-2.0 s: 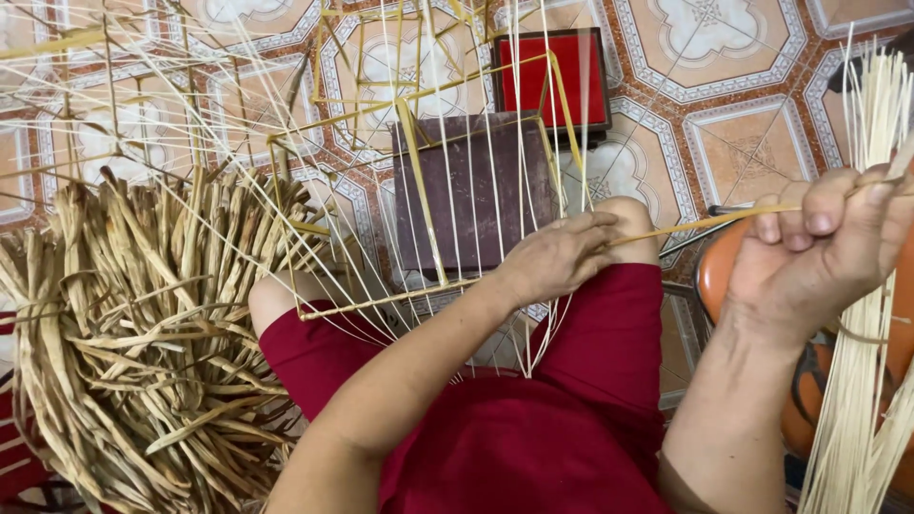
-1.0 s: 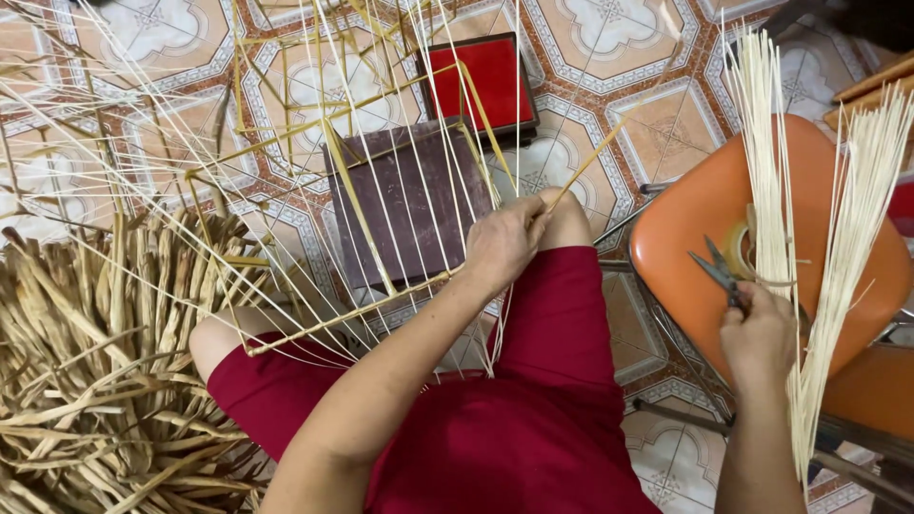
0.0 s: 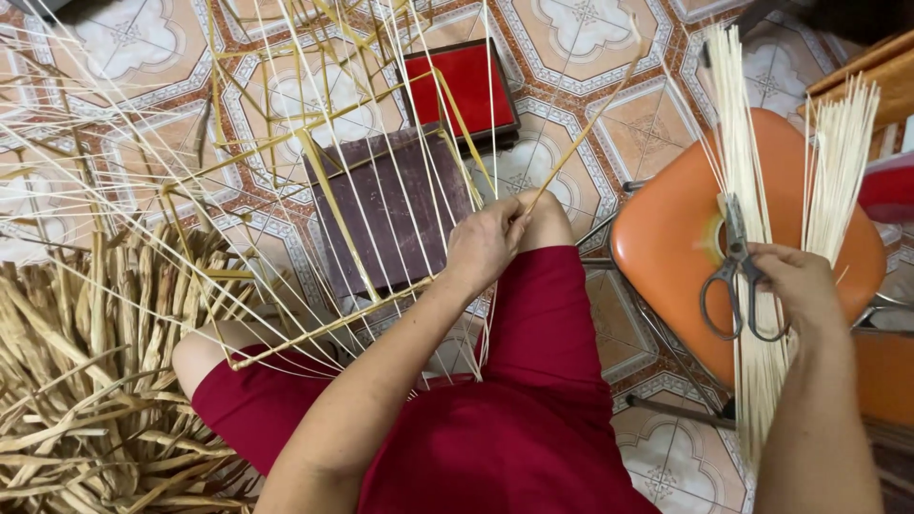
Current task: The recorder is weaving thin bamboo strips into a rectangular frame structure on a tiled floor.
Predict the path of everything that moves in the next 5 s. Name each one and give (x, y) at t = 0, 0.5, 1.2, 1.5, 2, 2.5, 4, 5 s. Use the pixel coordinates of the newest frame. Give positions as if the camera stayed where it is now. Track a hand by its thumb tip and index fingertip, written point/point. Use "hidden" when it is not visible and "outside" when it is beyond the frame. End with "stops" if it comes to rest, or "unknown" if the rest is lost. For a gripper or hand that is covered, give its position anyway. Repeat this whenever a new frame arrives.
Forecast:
wrapped wire frame with white bamboo strips: (343, 214) (340, 217) (333, 224) (329, 223) (327, 221) (295, 227) (201, 164) outside
dark-handled scissors: (740, 268) (740, 263) (750, 291) (610, 286) (582, 275) (693, 251) (498, 180) (314, 158)
thin tan binding strip: (578, 140) (576, 137) (568, 140) (609, 138) (585, 112) (489, 356) stops
left hand: (528, 217)/(518, 222) (528, 216)/(517, 222) (528, 197)/(520, 204) (534, 199)/(528, 200) (535, 190)/(527, 192) (272, 310)/(239, 294) (91, 336)/(77, 315) outside
right hand: (755, 263)/(747, 255) (728, 297)/(752, 279) (730, 318)/(770, 285) (593, 318)/(615, 273) (563, 295)/(573, 264) (679, 271)/(705, 256) (470, 190)/(477, 170) (303, 158)/(310, 159)

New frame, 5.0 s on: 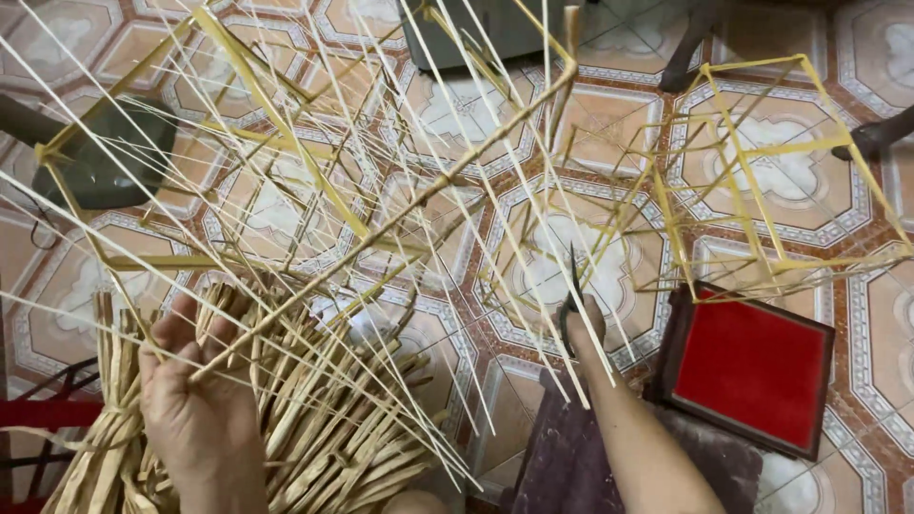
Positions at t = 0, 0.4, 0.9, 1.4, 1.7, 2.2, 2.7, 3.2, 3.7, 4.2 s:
wrapped wire frame with white bamboo strips: (293, 164) (219, 116) (155, 108) (174, 122) (182, 114) (228, 182) stops
dark-handled scissors: (573, 297) (599, 280) (675, 331) (704, 354) (673, 313) outside outside outside outside outside
bare yellow rectangular wire frame: (593, 236) (594, 230) (599, 220) (601, 226) (552, 216) (656, 279) outside outside outside outside
left hand: (190, 349)/(173, 316) (151, 285)/(130, 252) (174, 193)/(154, 186) (197, 174)/(202, 176) (198, 175)/(216, 181) (374, 269)/(364, 244) (623, 312)/(635, 294) outside outside outside
right hand: (566, 297)/(569, 298) (578, 279)/(582, 265) (639, 332)/(641, 308) (667, 359)/(667, 330) (644, 324)/(638, 300) (894, 500)/(886, 465) outside outside outside outside

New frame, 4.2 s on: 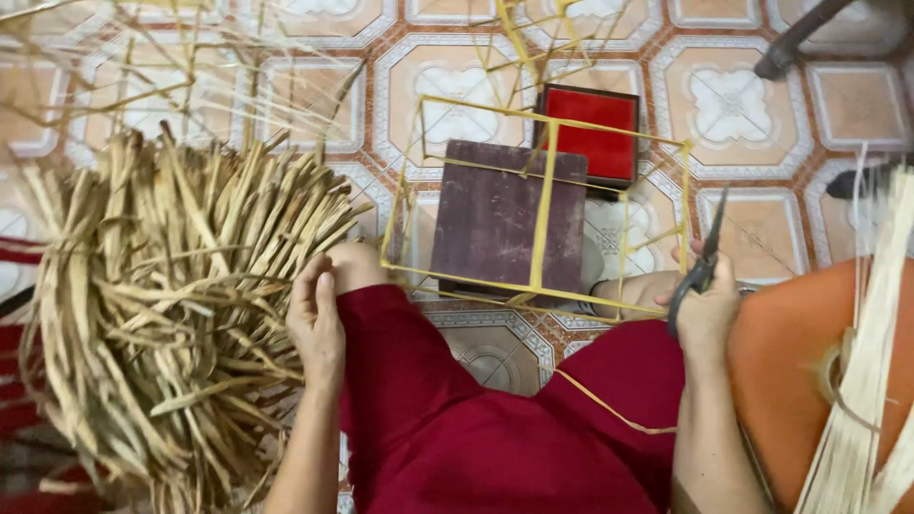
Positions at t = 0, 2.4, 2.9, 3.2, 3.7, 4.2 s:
dark-handled scissors: (703, 268) hidden hidden hidden (711, 314) (709, 293)
dried water hyacinth stalk: hidden (215, 142) (184, 85) (281, 121) (452, 209) (486, 240)
left hand: (318, 275)/(319, 256) (221, 190)/(228, 189) (176, 99)/(212, 103) (265, 130)/(301, 134) (442, 215)/(448, 198) (478, 243)/(486, 225)

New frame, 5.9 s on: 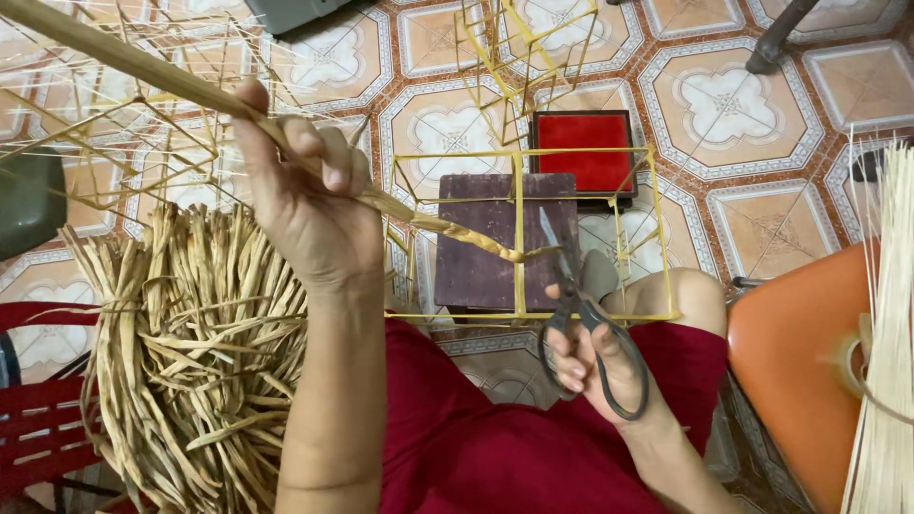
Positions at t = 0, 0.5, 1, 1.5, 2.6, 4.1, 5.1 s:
dark-handled scissors: (576, 303) (827, 360) (836, 386) (825, 400) stops
dried water hyacinth stalk: (271, 128) (472, 234) (535, 302) (566, 307) (603, 267) (599, 276) (544, 269)
left hand: (237, 134)/(268, 109) (459, 225)/(476, 234) (535, 298)/(548, 307) (553, 317)/(561, 310) (595, 277)/(590, 271) (583, 280)/(578, 282) (52, 240)/(72, 242)
right hand: (613, 332)/(549, 297) (796, 375)/(848, 350) (842, 365)/(860, 346) (703, 277)/(693, 252) (610, 280)/(613, 262) (611, 252)/(608, 247) unknown

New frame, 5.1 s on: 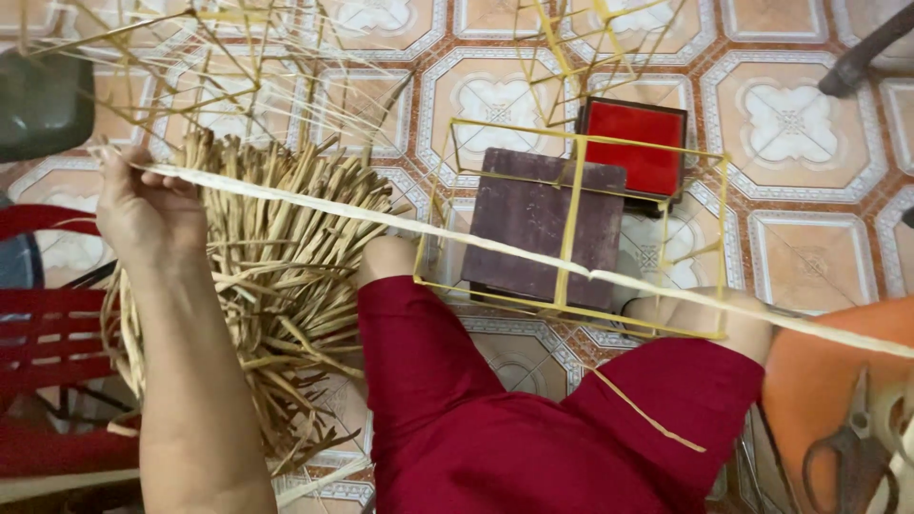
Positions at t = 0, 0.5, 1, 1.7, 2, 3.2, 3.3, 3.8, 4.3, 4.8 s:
bare yellow rectangular wire frame: (571, 226) (571, 226) (571, 226) (571, 226) (595, 232) stops
dried water hyacinth stalk: (586, 271) (619, 334) (657, 406) (561, 369) (622, 355) (476, 309) (477, 309) (465, 312) (445, 326) (519, 229)
split-off length of water hyacinth stalk: hidden (262, 215) (302, 249) stops
left hand: (97, 153)/(117, 158) (201, 143)/(198, 135) (483, 269)/(493, 251) (501, 314)/(503, 315) (435, 268)/(423, 250) (428, 276)/(436, 266) (426, 275)/(431, 272) (421, 283)/(428, 280) (445, 289)/(443, 282) (450, 294)/(451, 276)

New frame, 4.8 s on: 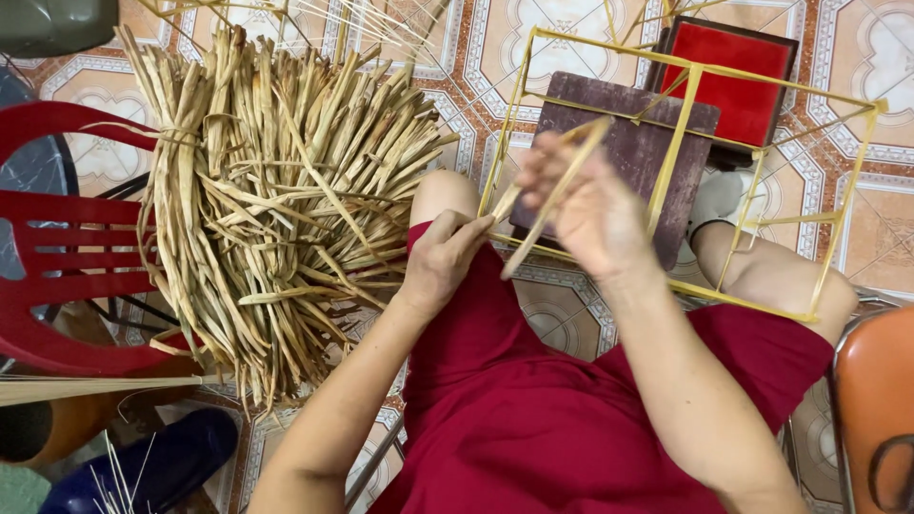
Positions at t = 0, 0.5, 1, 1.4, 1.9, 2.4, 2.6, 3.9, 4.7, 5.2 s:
bare yellow rectangular wire frame: (668, 171) (680, 174) (669, 175) (663, 173) (655, 171) (647, 171) (643, 170) (649, 157) (656, 159) (662, 163)
dried water hyacinth stalk: (571, 164) (561, 208) (560, 239) (563, 135) (546, 191) (542, 193) (537, 189) (544, 187) (489, 148) (495, 140)
purple wooden stool: (614, 168) (614, 168) (614, 168) (614, 168) (608, 164) (610, 167) (611, 167) (643, 177) stops
left hand: (484, 237)/(488, 216) (492, 239)/(495, 225) (493, 239)/(494, 236) (490, 228)/(486, 232) (483, 228)/(480, 233) (479, 231)/(480, 236) (473, 229)/(477, 233) (487, 197)/(470, 193) (499, 210)/(494, 207) (491, 232)/(489, 220)
right hand: (572, 160)/(531, 163) (499, 261)/(499, 248) (554, 208)/(520, 214) (638, 294)/(638, 281) (643, 240)/(654, 238) (657, 240)/(666, 230) (647, 256)/(687, 236) outside outside unknown

